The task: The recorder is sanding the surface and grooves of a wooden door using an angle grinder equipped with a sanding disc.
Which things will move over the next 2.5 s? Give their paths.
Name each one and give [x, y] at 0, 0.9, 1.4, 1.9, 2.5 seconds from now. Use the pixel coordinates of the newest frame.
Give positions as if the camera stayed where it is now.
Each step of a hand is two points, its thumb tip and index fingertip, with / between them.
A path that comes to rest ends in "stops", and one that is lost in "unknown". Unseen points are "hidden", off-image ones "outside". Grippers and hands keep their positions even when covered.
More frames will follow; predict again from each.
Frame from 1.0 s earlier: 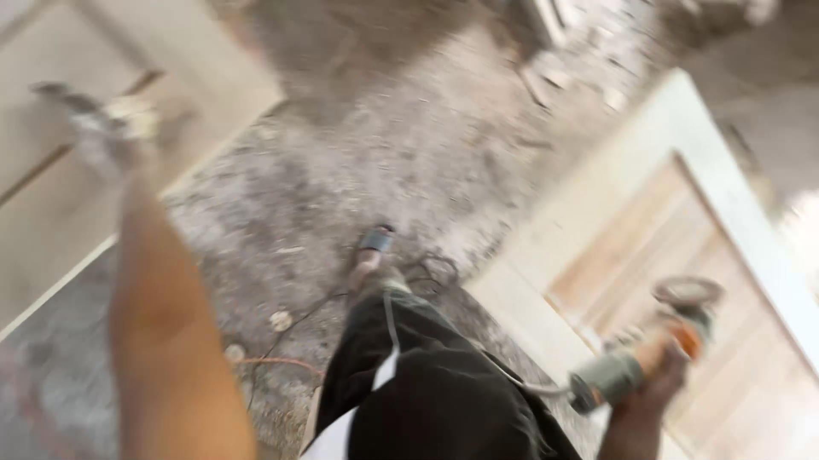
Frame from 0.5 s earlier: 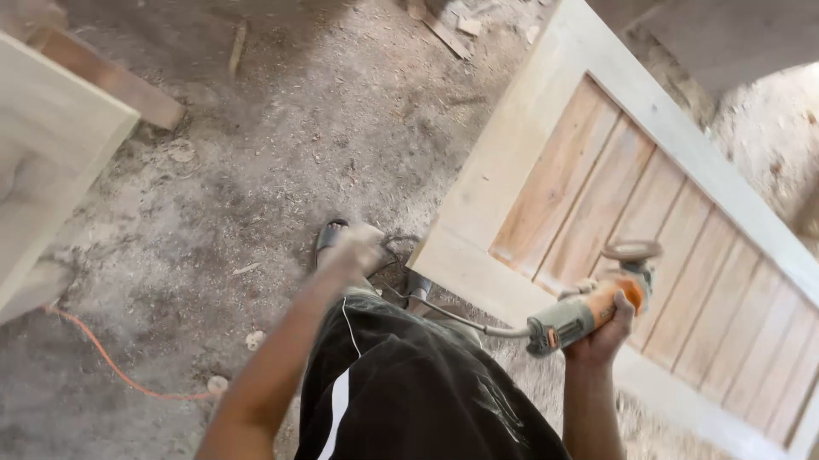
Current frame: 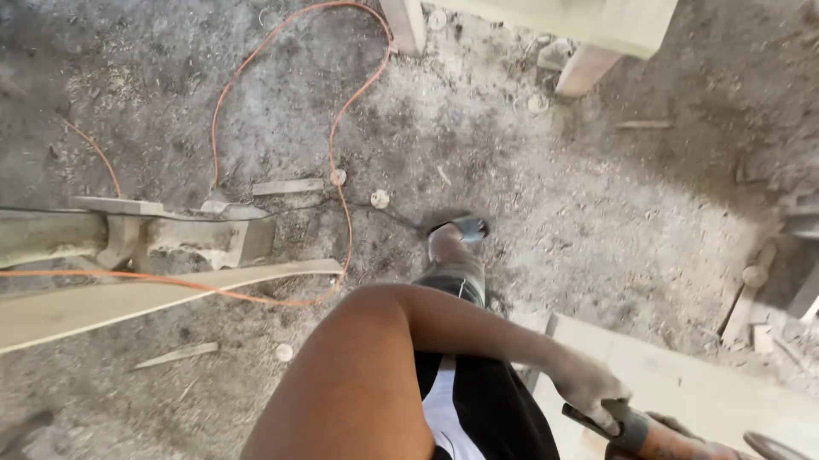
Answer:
orange and grey angle grinder: [659, 440] hidden hidden [686, 322] [631, 401]
orange air hose: [256, 299] [256, 299] [256, 299] outside outside
right hand: [698, 401]/[680, 391] [595, 431]/[603, 439] outside outside outside

